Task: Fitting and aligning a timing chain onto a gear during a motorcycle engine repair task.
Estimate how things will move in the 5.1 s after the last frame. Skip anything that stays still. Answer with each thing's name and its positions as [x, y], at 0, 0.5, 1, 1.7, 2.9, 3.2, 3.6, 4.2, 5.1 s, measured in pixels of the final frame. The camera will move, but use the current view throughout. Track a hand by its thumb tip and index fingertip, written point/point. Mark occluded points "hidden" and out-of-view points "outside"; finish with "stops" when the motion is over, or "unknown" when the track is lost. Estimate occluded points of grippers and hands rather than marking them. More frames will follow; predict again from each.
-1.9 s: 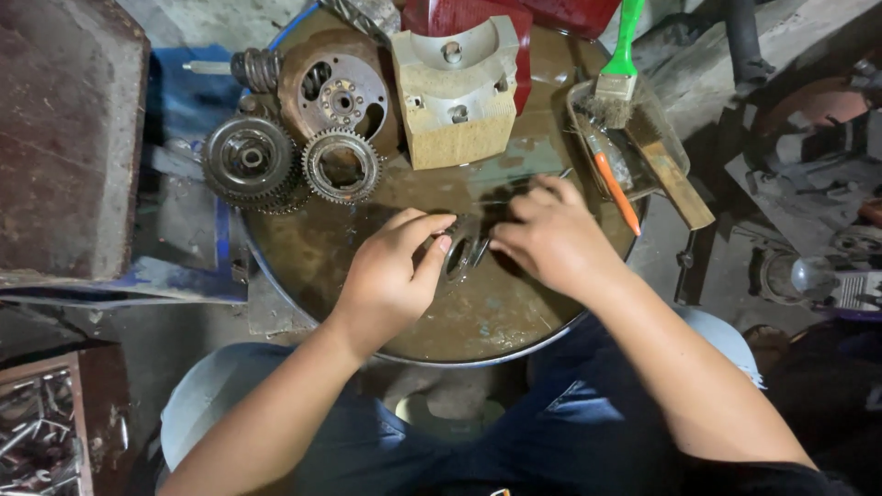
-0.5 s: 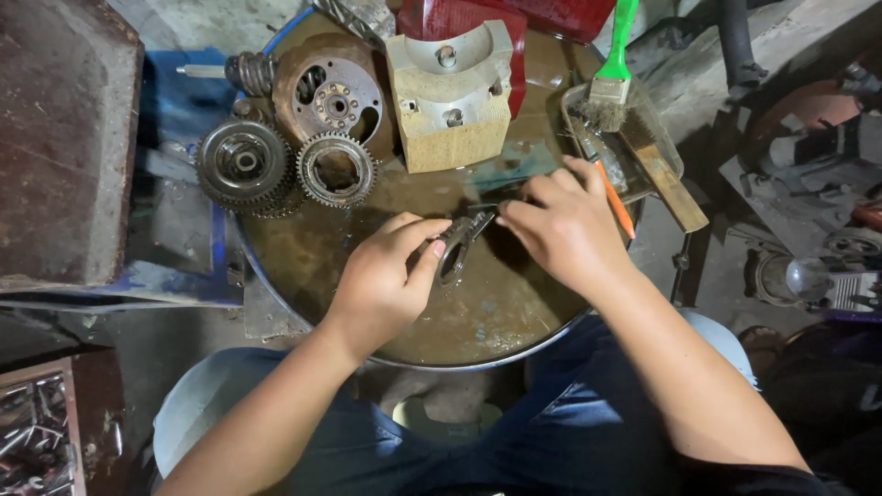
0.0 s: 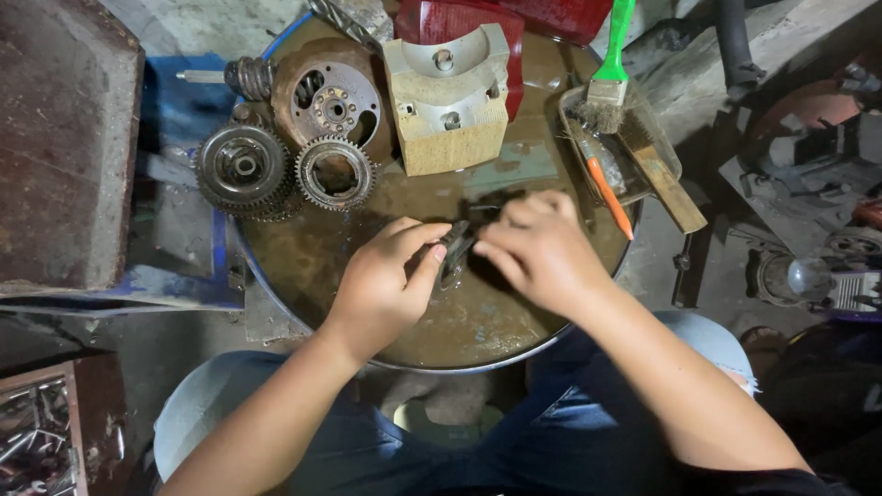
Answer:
thin metal file: [503, 234] [500, 247] [499, 246] [531, 200] [524, 216] [529, 207] [519, 219] [630, 161] [622, 134]
right hand: [479, 249]/[492, 251] [471, 260]/[486, 264] [469, 263]/[484, 265] [499, 224]/[514, 225] [497, 240]/[504, 233] [503, 231]/[510, 223] [500, 245]/[506, 236] [607, 177]/[618, 156] [614, 156]/[608, 156]

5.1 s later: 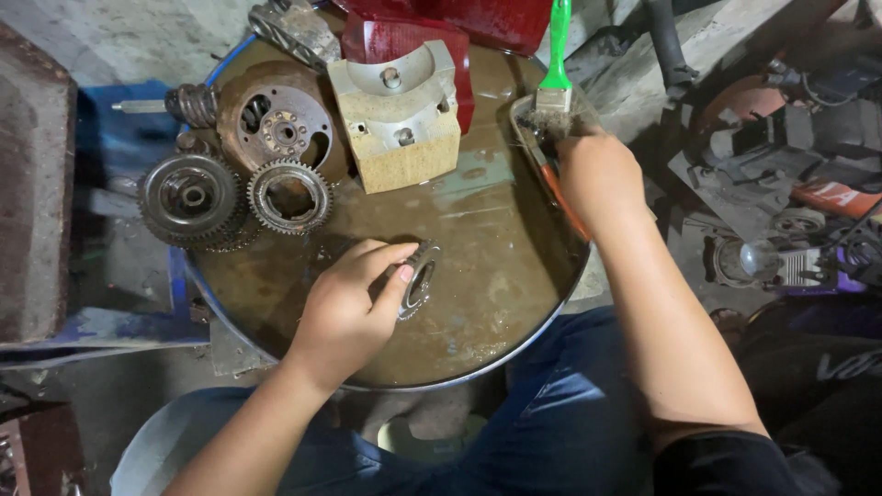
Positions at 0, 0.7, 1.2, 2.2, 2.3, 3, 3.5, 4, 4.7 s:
thin metal file: [572, 139] [597, 147] [469, 241] [473, 226] [461, 248] [463, 246] [467, 232] [468, 232] [450, 270]
right hand: [566, 161]/[561, 161] [588, 147]/[589, 137] [449, 265]/[457, 257] [444, 249]/[450, 240] [430, 273]/[439, 265] [439, 277]/[454, 266] [455, 260]/[467, 255] [457, 259]/[470, 256] [426, 298]/[445, 290]

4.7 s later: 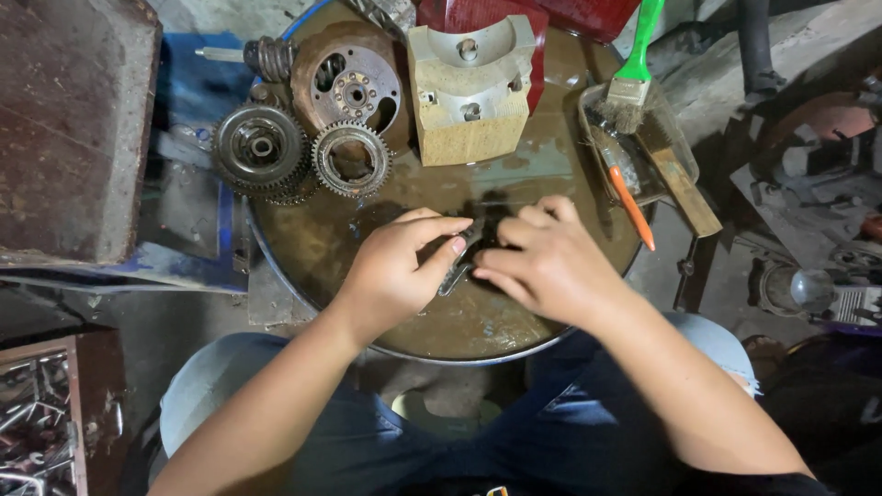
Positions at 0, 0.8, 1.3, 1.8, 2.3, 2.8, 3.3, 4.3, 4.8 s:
thin metal file: [503, 251] [503, 243] [506, 243] [518, 226] [529, 215] [532, 213] [527, 221] [512, 238] [511, 242]
right hand: [476, 275]/[494, 270] [479, 267]/[494, 263] [482, 266]/[499, 263] [490, 252]/[506, 250] [508, 233]/[518, 231] [509, 234]/[518, 230] [504, 240]/[515, 240] [486, 260]/[504, 258] [486, 267]/[503, 266]

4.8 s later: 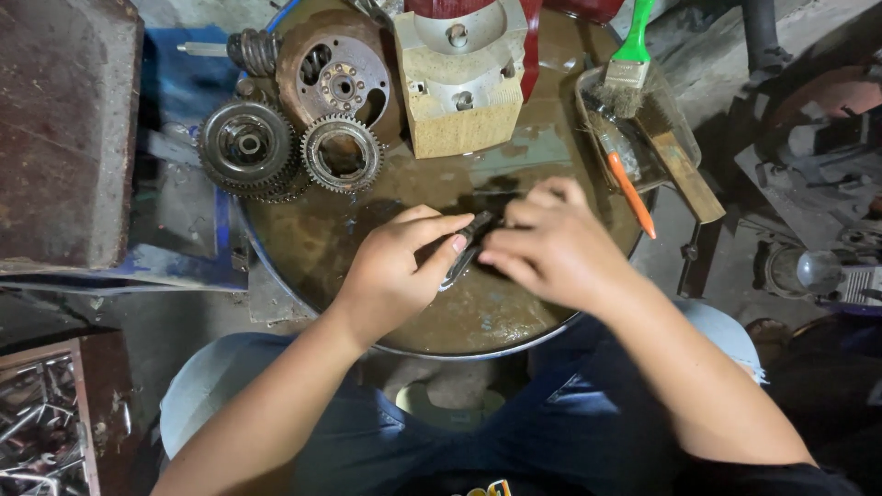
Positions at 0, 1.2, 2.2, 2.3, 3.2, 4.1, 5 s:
thin metal file: [507, 234] [511, 228] [511, 224] [528, 202] [532, 202] [518, 215] [514, 238]
right hand: [481, 260]/[499, 259] [485, 252]/[501, 251] [485, 246]/[500, 245] [507, 222]/[515, 219] [506, 223]/[524, 224] [488, 241]/[506, 241] [474, 263]/[490, 261]

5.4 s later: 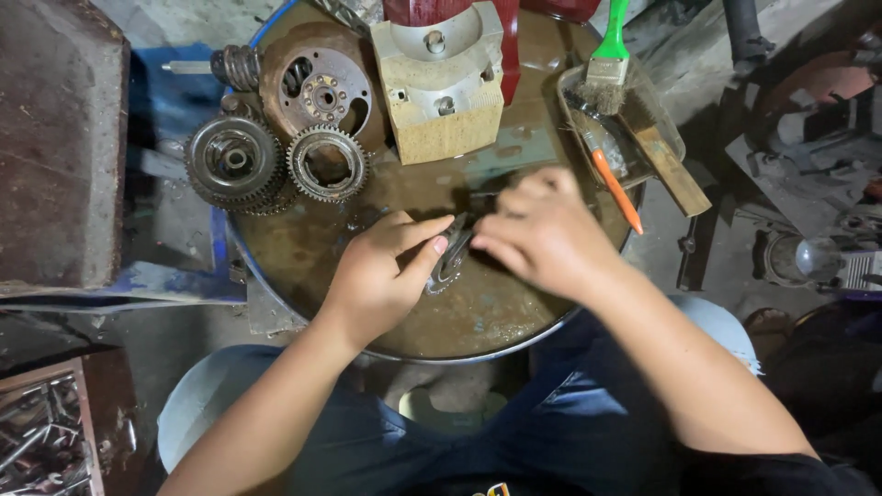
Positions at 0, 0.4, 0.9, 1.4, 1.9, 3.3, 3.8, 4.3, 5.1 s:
thin metal file: [504, 218] [499, 230] [498, 244] [495, 233] [504, 220] [511, 212] [496, 235] [500, 241] [496, 244]
right hand: [473, 248]/[490, 244] [467, 255]/[486, 253] [455, 270]/[478, 266] [463, 260]/[486, 258] [471, 247]/[491, 244] [479, 240]/[500, 237] [463, 264]/[482, 264] [458, 270]/[475, 267] [454, 273]/[473, 271]

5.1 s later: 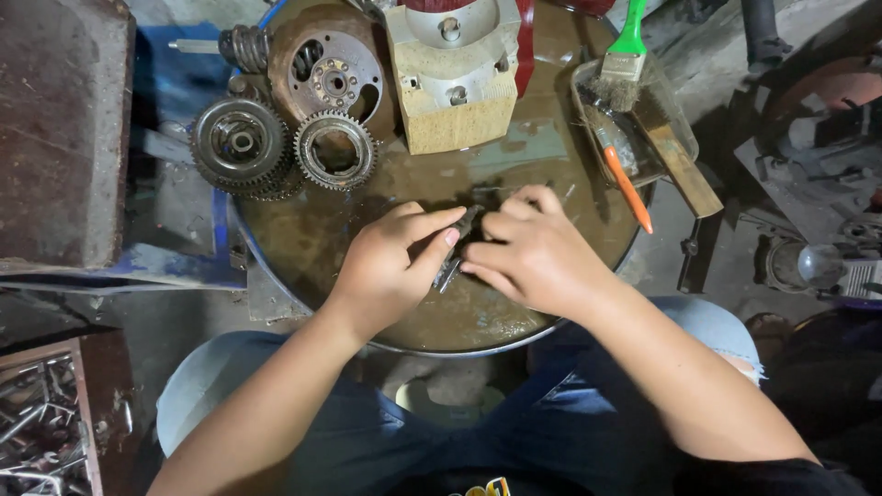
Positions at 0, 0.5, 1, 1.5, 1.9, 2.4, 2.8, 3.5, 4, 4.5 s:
thin metal file: [506, 238] [507, 236] [519, 219] [526, 209] [523, 213] [513, 226] [508, 233] [499, 240] stops
right hand: [462, 265]/[481, 265] [463, 267]/[483, 267] [476, 249]/[494, 249] [485, 236]/[504, 235] [480, 239]/[500, 241] [470, 253]/[488, 254] [468, 258]/[481, 257] [456, 271]/[470, 270] [453, 273]/[470, 272] [462, 275]/[475, 269]

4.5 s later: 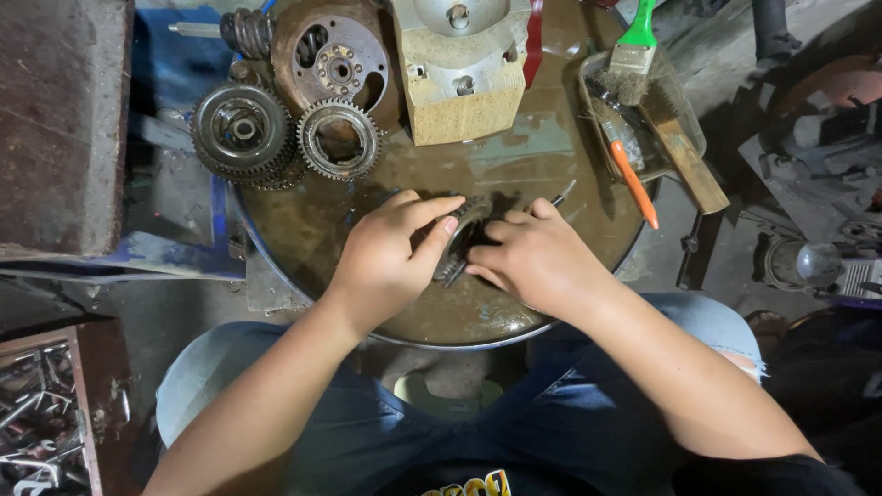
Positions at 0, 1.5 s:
thin metal file: [509, 233] [545, 189]
right hand: [467, 268]/[479, 263] [510, 219]/[524, 213]

